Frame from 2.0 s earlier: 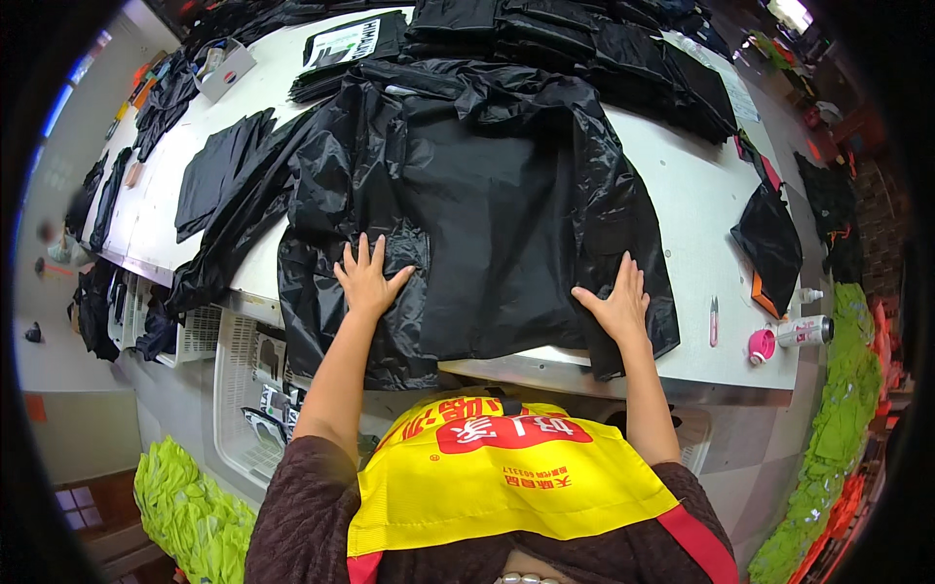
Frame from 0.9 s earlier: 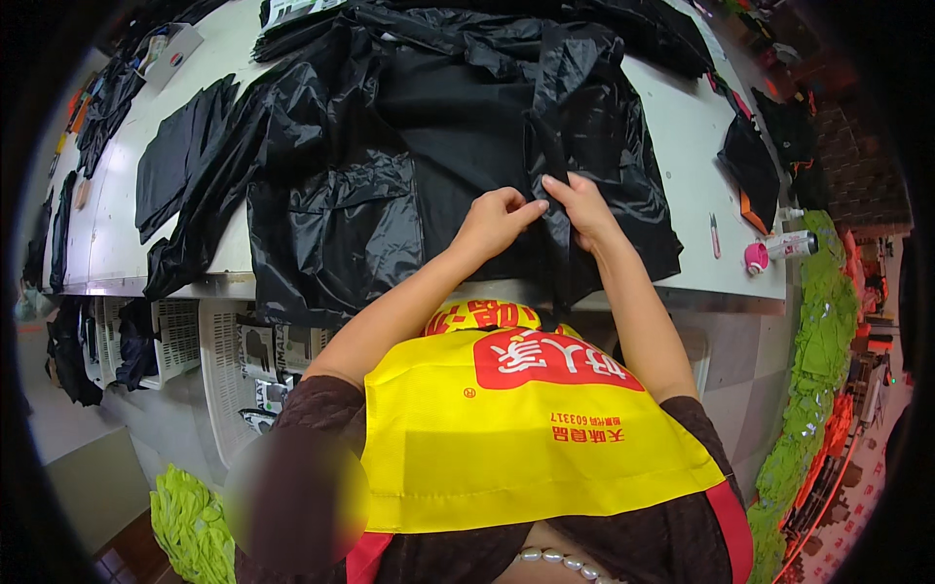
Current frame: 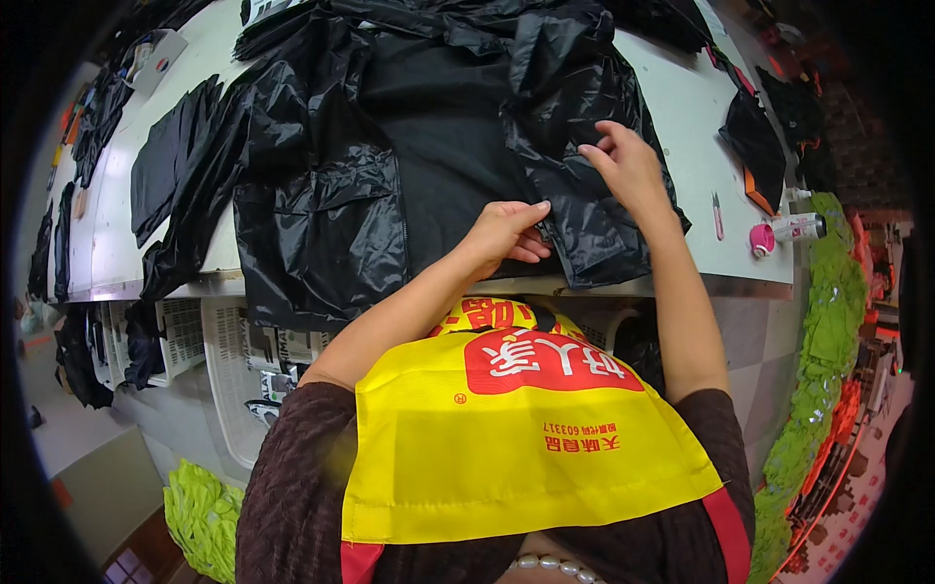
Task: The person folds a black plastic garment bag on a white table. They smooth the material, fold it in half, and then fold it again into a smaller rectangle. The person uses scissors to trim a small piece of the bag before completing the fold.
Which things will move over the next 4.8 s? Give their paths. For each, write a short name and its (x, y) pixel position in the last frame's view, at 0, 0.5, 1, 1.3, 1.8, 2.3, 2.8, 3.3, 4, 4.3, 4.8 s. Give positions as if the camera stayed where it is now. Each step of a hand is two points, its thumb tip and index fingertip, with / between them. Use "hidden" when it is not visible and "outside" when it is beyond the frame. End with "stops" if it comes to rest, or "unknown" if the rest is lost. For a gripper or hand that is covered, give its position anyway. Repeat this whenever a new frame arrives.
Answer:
black rain jacket: (446, 153) (437, 152) (430, 159) (432, 158) (430, 173) (430, 149) (432, 143) (443, 144) stops
left hand: (547, 206)/(543, 225) (549, 208)/(549, 226) (559, 193)/(538, 210) (537, 212)/(529, 222) (382, 324)/(385, 296) (454, 285)/(457, 268) (426, 224)/(451, 227) (504, 210)/(515, 218) (512, 206)/(523, 213) (513, 204)/(523, 209) (520, 214)/(529, 218)
right hand: (581, 155)/(592, 143) (555, 242)/(555, 239) (532, 261)/(520, 254) (539, 226)/(534, 223) (524, 232)/(514, 230) (481, 238)/(473, 230) (489, 237)/(482, 227) (517, 236)/(519, 226) (531, 223)/(541, 213) (531, 224)/(536, 214) (537, 237)/(544, 230)

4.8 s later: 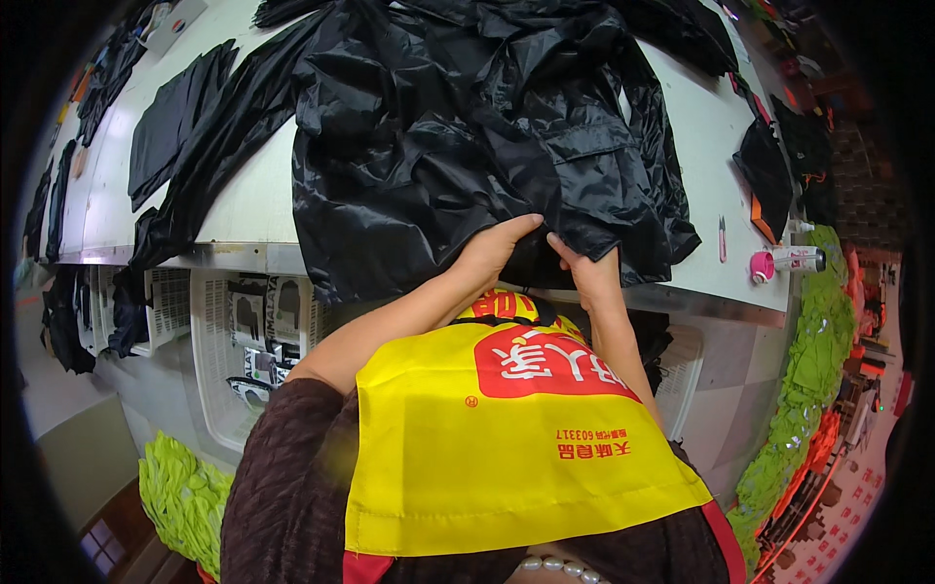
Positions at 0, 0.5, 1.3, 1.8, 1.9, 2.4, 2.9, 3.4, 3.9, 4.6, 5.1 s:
black rain jacket: (470, 134) (468, 144) (485, 137) (483, 142) (482, 145) (477, 147) (469, 140) (466, 141) (468, 139) (481, 139) (502, 123)
left hand: (536, 217)/(543, 221) (569, 208)/(564, 238) (573, 202)/(584, 213) (561, 213)/(564, 219) (557, 211)/(561, 218) (521, 223)/(530, 223) (521, 202)/(533, 206) (529, 202)/(536, 203) (534, 210)/(539, 208) (530, 222)/(535, 222) (501, 235)/(505, 238)
right hand: (549, 242)/(556, 235) (573, 226)/(567, 234) (575, 235)/(577, 235) (572, 232)/(566, 239) (568, 232)/(564, 235) (570, 229)/(563, 224) (563, 230)/(561, 218) (560, 229)/(564, 209) (558, 229)/(566, 207) (553, 265)/(547, 250) (527, 230)/(528, 225)

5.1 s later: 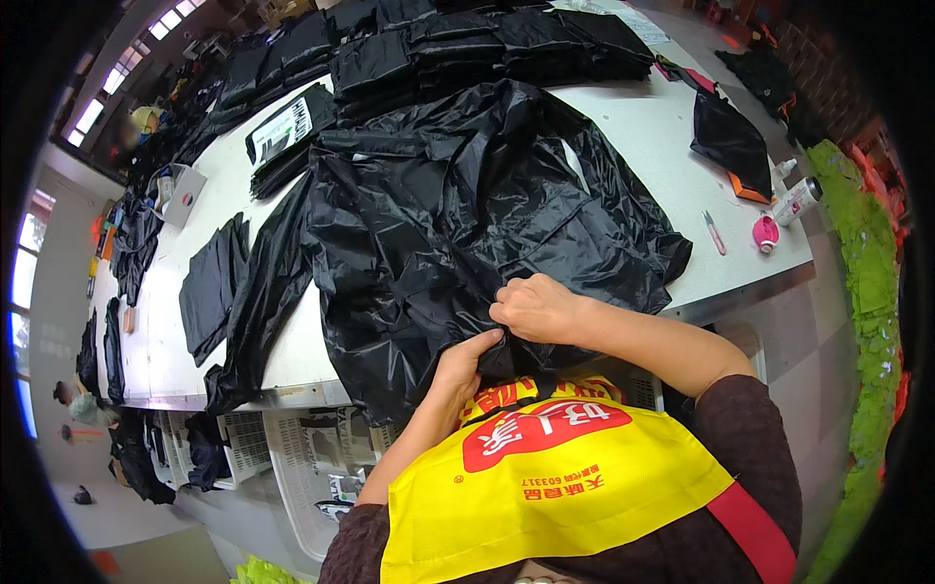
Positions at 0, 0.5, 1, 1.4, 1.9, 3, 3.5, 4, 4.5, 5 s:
black rain jacket: (460, 241) (469, 241) (445, 254) (440, 276) (427, 260) (448, 252) (425, 285) (403, 298) (379, 299) (411, 277)
left hand: (495, 332)/(501, 332) (500, 344)/(504, 347) (401, 366)/(396, 368) (309, 329)/(298, 323) (312, 348)/(307, 340) (285, 368)/(287, 367) (303, 360)/(299, 350) (303, 363)/(294, 345) (291, 359)/(287, 336) (297, 372)/(286, 345)
right hand: (512, 321)/(512, 315) (494, 317)/(500, 309) (657, 265)/(653, 254) (727, 356)/(729, 352) (494, 187)/(514, 164) (570, 122)/(576, 133) (542, 199)/(550, 179) (615, 240)/(599, 238) (331, 334)/(333, 327) (311, 362)/(325, 358)

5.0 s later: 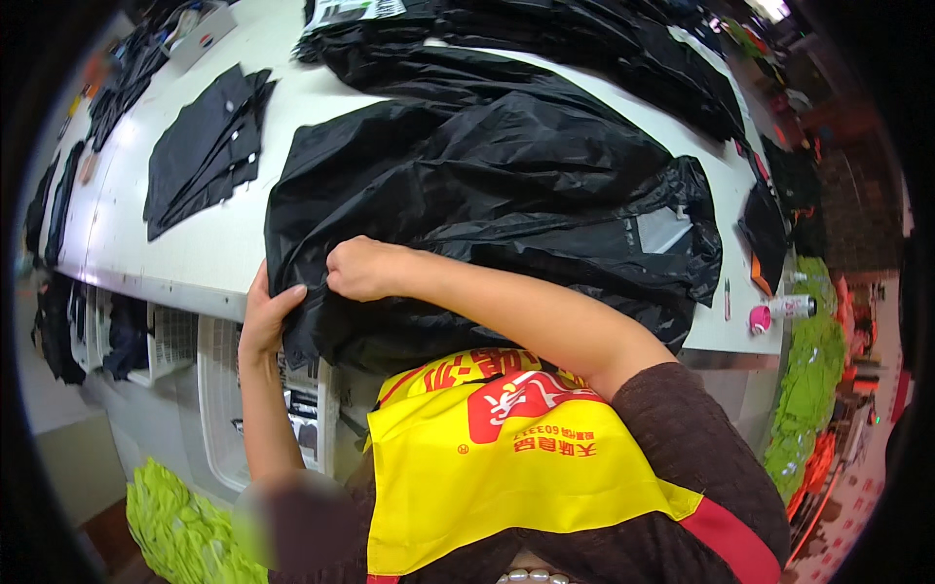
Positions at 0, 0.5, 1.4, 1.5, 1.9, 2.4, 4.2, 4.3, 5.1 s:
black rain jacket: (489, 226) (499, 232) (494, 212) (493, 213) (480, 177) (493, 188) (518, 201) (514, 206) (450, 206)
left hand: (303, 290)/(292, 249) (285, 277)/(280, 253) (325, 134)/(307, 161) (311, 124)/(308, 142) (249, 126)/(248, 140) (343, 143)/(314, 120) (553, 188)/(541, 184) (556, 189)/(544, 185) (300, 250)/(297, 249)
right hand: (328, 283)/(341, 281) (583, 200)/(587, 201) (629, 155)/(640, 153) (629, 153)/(637, 158) (630, 120)/(635, 115) (590, 122)/(607, 107) (648, 182)/(653, 181) (650, 182)/(655, 181) (442, 199)/(438, 193)

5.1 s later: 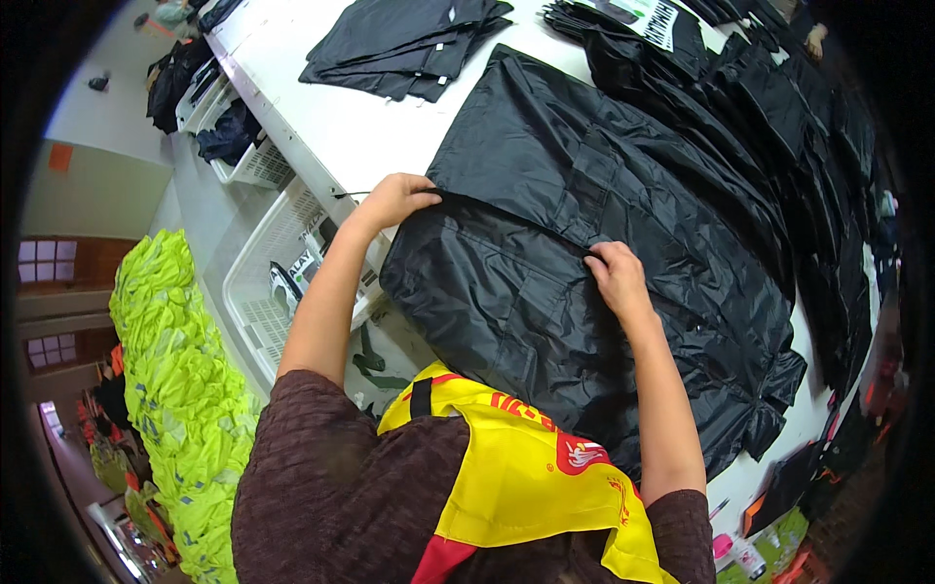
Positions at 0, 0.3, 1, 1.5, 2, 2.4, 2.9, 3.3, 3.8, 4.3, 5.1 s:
pink thread snips: (717, 511) hidden hidden hidden hidden hidden (743, 354) (527, 167) (453, 108) (414, 85) (403, 86)
left hand: (435, 197)/(433, 193) (439, 187)/(435, 183) (441, 181)/(430, 178) (441, 118)/(445, 111) (418, 124)/(418, 112) (440, 126)/(439, 121) (443, 117)/(444, 118) (447, 113)/(445, 114) (441, 108)/(446, 111) stops
right hand: (590, 258)/(591, 249) (595, 260)/(599, 251) (600, 268)/(609, 259) (734, 486)/(747, 488) (727, 489)/(730, 493) (730, 497)/(726, 501) (735, 348)/(734, 344) (557, 170)/(539, 189) (499, 111)/(481, 133) (468, 116)/(483, 111) (464, 116)/(478, 114)

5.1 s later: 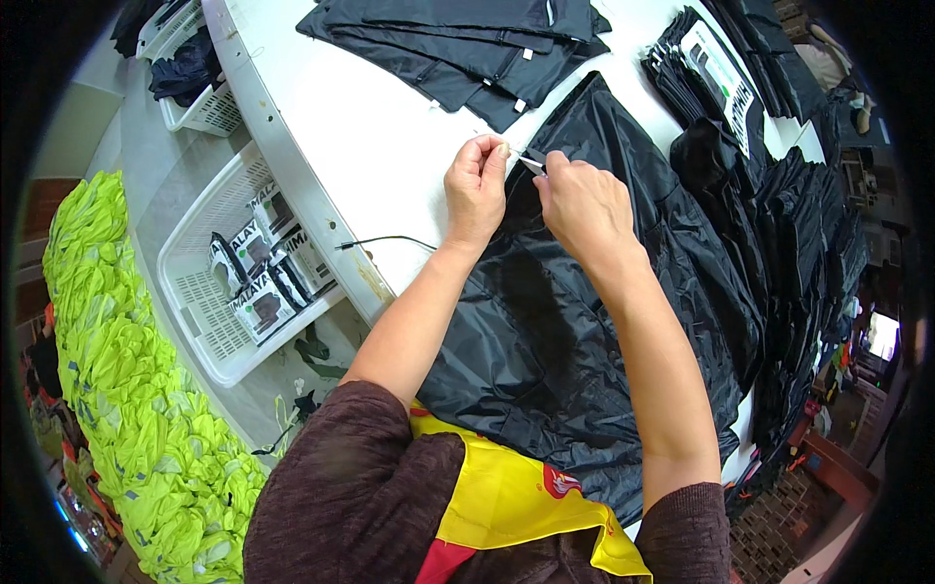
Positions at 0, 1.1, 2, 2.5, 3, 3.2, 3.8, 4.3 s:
black rain jacket: (577, 307) (574, 305) (576, 335) (594, 339) (561, 373) (526, 392) (454, 478) (628, 328)
pink thread snips: (535, 165) (680, 495) (657, 514) (659, 547) stops
left hand: (504, 148)/(504, 146) (247, 275)/(259, 270) (364, 363)/(359, 367) (571, 527)/(593, 489) (502, 504)/(517, 486) (388, 570)/(382, 559) (32, 337)/(30, 308) unknown
right hand: (544, 179)/(561, 181) (683, 492)/(684, 490) (649, 511)/(654, 511) (652, 502)/(654, 489) (652, 546)/(659, 536) (672, 466)/(681, 443) (550, 509)/(552, 507) outside

